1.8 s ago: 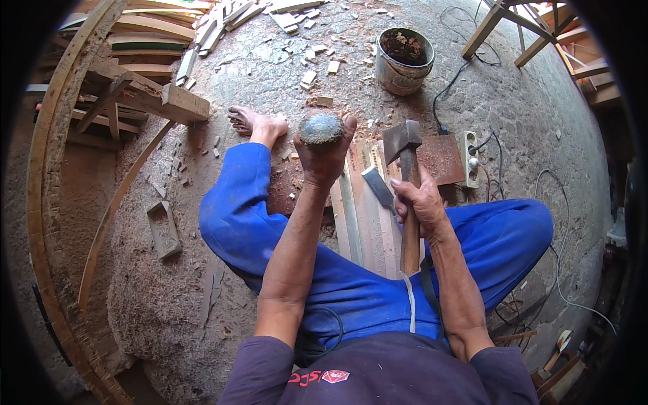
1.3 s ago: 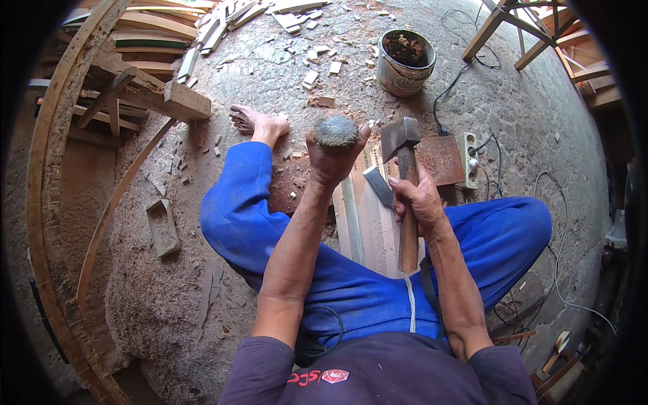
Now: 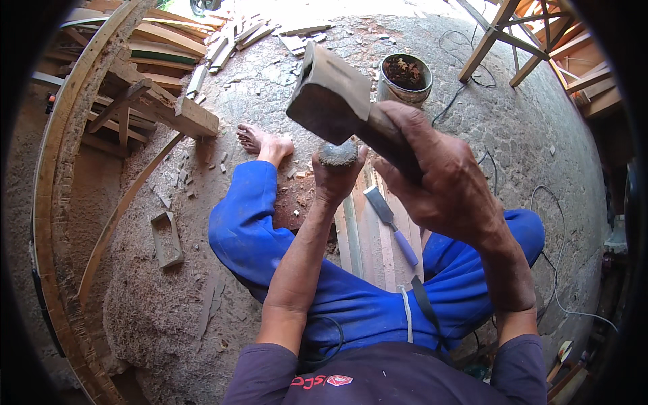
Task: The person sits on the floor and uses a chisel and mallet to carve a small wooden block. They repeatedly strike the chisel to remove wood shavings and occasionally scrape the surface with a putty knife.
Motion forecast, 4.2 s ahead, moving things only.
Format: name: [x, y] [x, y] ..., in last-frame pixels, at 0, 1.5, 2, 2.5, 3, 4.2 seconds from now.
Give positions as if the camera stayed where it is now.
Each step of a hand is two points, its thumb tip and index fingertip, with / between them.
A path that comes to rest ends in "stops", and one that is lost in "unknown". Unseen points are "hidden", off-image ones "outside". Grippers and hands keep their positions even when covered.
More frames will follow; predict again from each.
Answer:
hatchet with wooden handle: [370, 124] [419, 164] [418, 165] [392, 149] [358, 139] [423, 149]
long chisel with mushroomed handle: [338, 159] [331, 143] [334, 143] [329, 143] [333, 158] [332, 143]
left hand: [365, 149]/[355, 149] [362, 135]/[346, 139] [359, 135]/[348, 141] [360, 138]/[348, 138] [360, 134]/[352, 128] [363, 134]/[347, 138]
right hand: [386, 165]/[382, 112] [404, 190]/[407, 165] [403, 191]/[406, 164] [385, 176]/[388, 132] [386, 157]/[367, 124] [407, 177]/[412, 140]

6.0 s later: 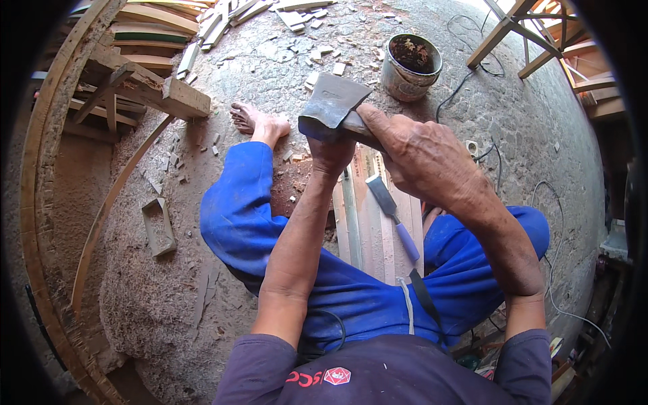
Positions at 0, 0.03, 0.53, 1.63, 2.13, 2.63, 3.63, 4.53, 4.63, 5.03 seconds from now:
hatchet with wooden handle: [357, 123] [357, 122] [352, 51] [456, 72] [472, 67] [390, 125] [416, 138] [372, 158] [384, 159] hidden
long chisel with mushroomed handle: [331, 144] [331, 142] [325, 111] [332, 104] [331, 103] [359, 216] [321, 144] [337, 166] [342, 157] [351, 147]
left hand: [356, 111]/[348, 99] [354, 109]/[347, 98] [351, 101]/[344, 101] [360, 98]/[353, 101] [350, 87]/[349, 93] [384, 209]/[375, 207] [348, 133]/[337, 131] [372, 143]/[364, 134] [374, 145]/[366, 136] [379, 143]/[364, 146]
right hand: [391, 146]/[369, 108] [389, 144]/[367, 105] [388, 93]/[368, 47] [393, 31]/[395, 4] [394, 17]/outside [402, 148]/[392, 120] [404, 147]/[408, 137] [405, 182]/[391, 135] [403, 189]/[390, 143] unknown

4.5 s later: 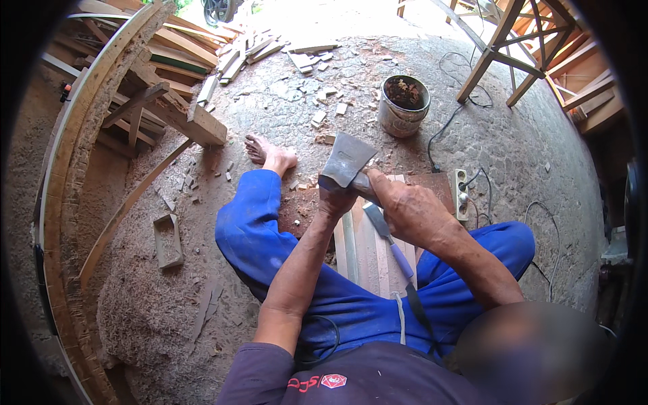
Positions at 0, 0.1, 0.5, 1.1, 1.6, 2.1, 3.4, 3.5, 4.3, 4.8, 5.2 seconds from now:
hatchet with wooden handle: [364, 183] [375, 183] [558, 87] [403, 209] [402, 211] [402, 211] [362, 126] [356, 135] [357, 154] [356, 143] [392, 65]
long chisel with mushroomed handle: [337, 194] [342, 186] [350, 178] [350, 182] [338, 151] [337, 155] [336, 156] [337, 157] [336, 172] [337, 158] [333, 141]
left hand: [367, 175]/[361, 167] [368, 176]/[362, 169] [373, 175]/[361, 178] [370, 166]/[359, 170] [366, 141]/[350, 145] [364, 147]/[349, 146] [361, 153]/[350, 150] [361, 152]/[350, 144] [356, 148]/[350, 140] [363, 148]/[351, 135] [354, 133]/[350, 137]
right hand: [393, 203]/[380, 164] [391, 209]/[379, 170] [544, 71]/[559, 53] [388, 224]/[392, 206] [389, 220]/[394, 212] [389, 221]/[394, 210] [384, 153]/[369, 107] [387, 165]/[367, 128] [382, 173]/[362, 140] [381, 153]/[368, 128] [377, 83]/[365, 42]

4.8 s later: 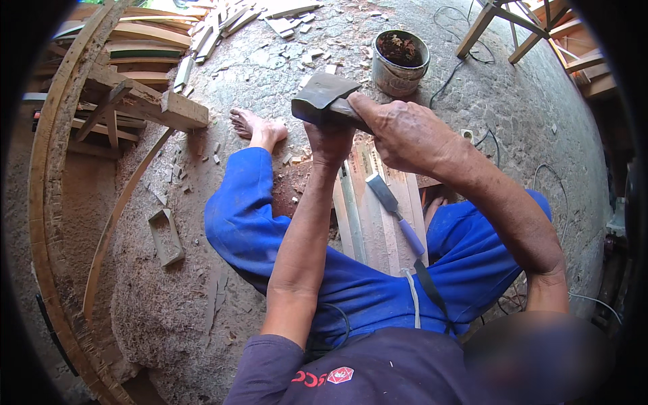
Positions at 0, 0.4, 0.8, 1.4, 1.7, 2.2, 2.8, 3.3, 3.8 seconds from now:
hatchet with wooden handle: [349, 110] [390, 12] [351, 122] [355, 118] [402, 8] [345, 28] [411, 172] [400, 193] [405, 194]
long chisel with mushroomed handle: [329, 128] [322, 108] [334, 142] [339, 143] [328, 111] [322, 117] [317, 117] [320, 116] [323, 121]
left hand: [358, 114]/[343, 99] [346, 97]/[342, 101] [356, 113]/[345, 100] [359, 120]/[350, 109] [350, 102]/[345, 107] [339, 91]/[335, 93] [333, 85]/[322, 86] [324, 84]/[325, 91] [339, 90]/[333, 97]
right hand: [381, 120]/[362, 92] [372, 36]/outside [384, 138]/[359, 103] [389, 133]/[364, 100] [367, 15]/outside [362, 65]/[348, 22] [406, 193]/[408, 156] [395, 207]/[396, 178] [396, 210]/[398, 188]

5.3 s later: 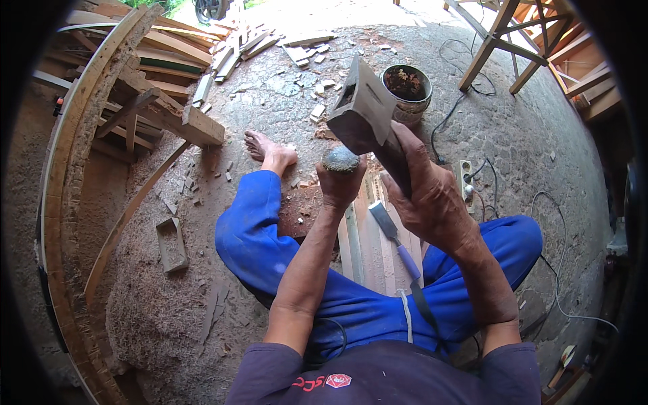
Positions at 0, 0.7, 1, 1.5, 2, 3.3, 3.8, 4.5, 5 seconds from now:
hatchet with wooden handle: [385, 142] [519, 89] [401, 186] [403, 207] [395, 212] [409, 200] stops
long chisel with mushroomed handle: [341, 165] [342, 174] [343, 171] [334, 182] [265, 131] [338, 145] [339, 146] [327, 145] [330, 145]
left hand: [364, 158]/[356, 157] [368, 170]/[360, 172] [365, 162]/[356, 157] [353, 164]/[341, 171] [272, 108]/[260, 122] [367, 135]/[352, 140] [366, 136]/[351, 141] [353, 131]/[342, 139] [361, 137]/[349, 142]
right hand: [391, 183]/[393, 131] [433, 148]/[456, 91] [399, 208]/[404, 173] [392, 218]/[398, 201] [390, 225]/[399, 202] [397, 210]/[401, 198] stops

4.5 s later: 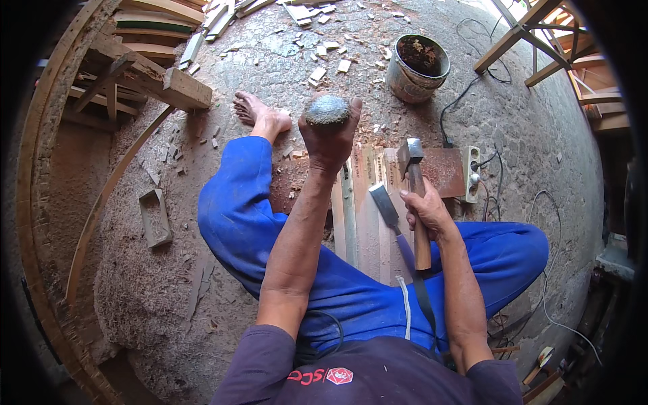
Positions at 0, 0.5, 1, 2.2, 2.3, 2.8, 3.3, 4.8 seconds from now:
hatchet with wooden handle: [416, 184] [415, 185] [413, 186] [360, 134] [360, 142] [374, 65] [443, 37] [371, 105]
long chisel with mushroomed handle: [328, 117] [332, 117] [350, 123] [333, 148] [334, 153] [346, 121] [339, 116] [344, 128]
left hand: [361, 104]/[346, 112] [370, 112]/[355, 116] [368, 111]/[355, 117] [369, 127]/[359, 115] [362, 128]/[353, 117] [379, 119]/[367, 112] [363, 113]/[357, 110] [374, 127]/[365, 119]
right hand: [401, 194]/[407, 179] [400, 194]/[407, 180] [399, 196]/[406, 181] [405, 164]/[384, 113] [397, 167]/[375, 126] [410, 136]/[394, 67] [427, 126]/[443, 27] [413, 153]/[402, 110]

